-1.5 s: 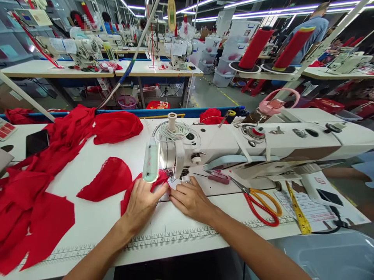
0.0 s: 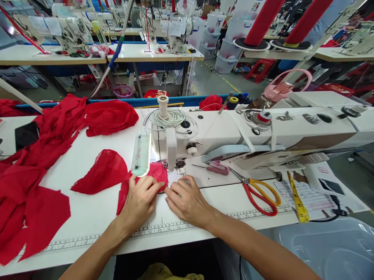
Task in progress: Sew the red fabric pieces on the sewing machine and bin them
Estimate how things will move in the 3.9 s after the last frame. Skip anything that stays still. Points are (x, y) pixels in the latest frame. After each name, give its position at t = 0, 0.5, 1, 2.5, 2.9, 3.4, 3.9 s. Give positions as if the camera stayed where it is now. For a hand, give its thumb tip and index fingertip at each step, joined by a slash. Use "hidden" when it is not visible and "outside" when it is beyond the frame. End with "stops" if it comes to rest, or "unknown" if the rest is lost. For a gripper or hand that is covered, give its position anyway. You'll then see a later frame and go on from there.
right hand: (167, 196)/(166, 192) (170, 194)/(166, 189) (171, 194)/(164, 189) (171, 193)/(165, 188) (172, 192)/(167, 190) (172, 191)/(167, 188) (174, 188)/(166, 185)

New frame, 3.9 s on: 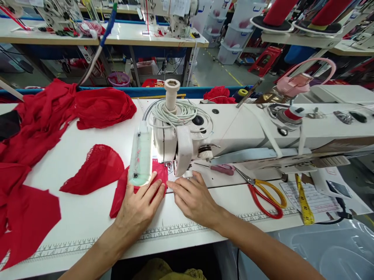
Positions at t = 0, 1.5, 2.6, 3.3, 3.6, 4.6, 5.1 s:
red fabric cup piece: (139, 183) (140, 183) (143, 169) (147, 150) (145, 157) stops
left hand: (156, 194)/(164, 185) (152, 191)/(166, 184) (150, 181)/(166, 168) (148, 114)/(144, 123) (136, 144)/(142, 140) (63, 166)/(56, 165) outside
right hand: (176, 190)/(167, 185) (176, 187)/(167, 179) (180, 179)/(182, 187) (179, 177)/(174, 177) (179, 178)/(173, 177) unknown

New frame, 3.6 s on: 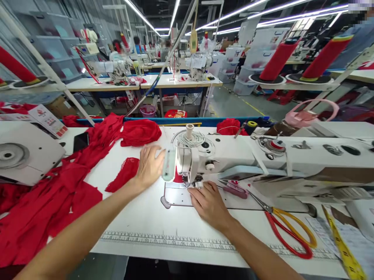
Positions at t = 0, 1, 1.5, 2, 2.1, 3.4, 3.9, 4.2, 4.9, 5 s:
long red fabric band: hidden hidden (51, 187) outside outside (172, 230) (172, 251) (164, 269) (171, 232) (170, 233)
left hand: (162, 159)/(166, 157) (110, 171)/(106, 169) (49, 161)/(48, 161) outside outside (153, 223)/(164, 223) (169, 273)/(174, 276) (165, 271)/(181, 241) unknown

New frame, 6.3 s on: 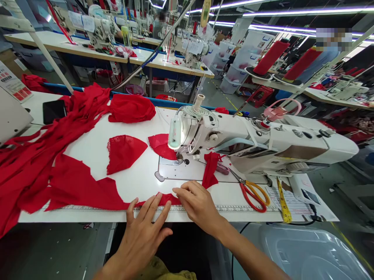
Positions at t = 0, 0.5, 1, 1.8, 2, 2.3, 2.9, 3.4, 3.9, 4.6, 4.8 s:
long red fabric band: (167, 199) (166, 198) (165, 200) (165, 203) (165, 207) (166, 212) (164, 211) (165, 210) (165, 211) (167, 211) (172, 212)
left hand: (171, 219)/(171, 201) (154, 196)/(161, 195) (155, 193)/(161, 194) (154, 201)/(159, 198) (154, 205)/(161, 196) (156, 209)/(163, 205) (160, 214)/(160, 209) (153, 213)/(162, 208) (154, 213)/(161, 207) (155, 207)/(162, 202) (162, 204)/(168, 202)
right hand: (180, 193)/(171, 190) (177, 192)/(169, 190) (176, 194)/(170, 197) (175, 207)/(171, 200) (175, 210)/(171, 204) (177, 215)/(171, 208) (178, 214)/(171, 208) (181, 209)/(172, 207) (184, 210)/(170, 207) (181, 215)/(176, 211) (181, 217)/(178, 215)

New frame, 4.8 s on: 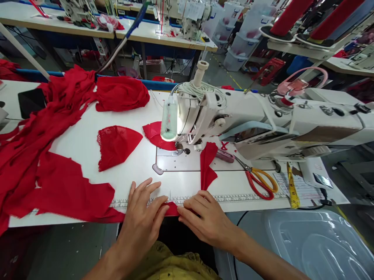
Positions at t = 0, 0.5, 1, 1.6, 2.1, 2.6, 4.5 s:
long red fabric band: (172, 209) (170, 184) (164, 172) (172, 166) (172, 170) stops
awl with pink handle: (223, 156) (223, 156) (223, 156) (222, 151) (249, 173) (179, 192) (234, 176)
left hand: (160, 201)/(167, 198) (169, 177)/(165, 183) (167, 165)/(160, 172) (171, 157)/(165, 167) (174, 164)/(167, 172) (170, 167)/(165, 175) (168, 171)/(159, 175)
right hand: (182, 213)/(179, 211) (175, 182)/(169, 176) (171, 170)/(165, 165) (226, 153)/(221, 149) (242, 179)/(235, 172) (176, 190)/(175, 201) (223, 170)/(224, 179)

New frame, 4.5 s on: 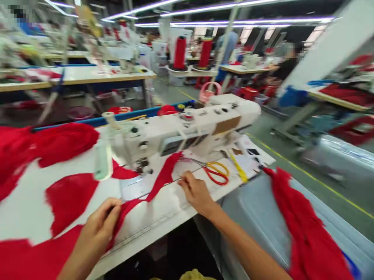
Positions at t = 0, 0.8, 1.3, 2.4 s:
long red fabric band: (132, 203) (125, 205) (132, 194) (134, 197)
awl with pink handle: (185, 181) (139, 201) (149, 193) (149, 194)
left hand: (123, 207)/(120, 214) (118, 198)/(121, 204) (123, 180)/(127, 182) (128, 203)/(135, 196)
right hand: (175, 180)/(179, 187) (136, 205)/(141, 212) (148, 199)/(150, 201) (145, 200)/(149, 203)

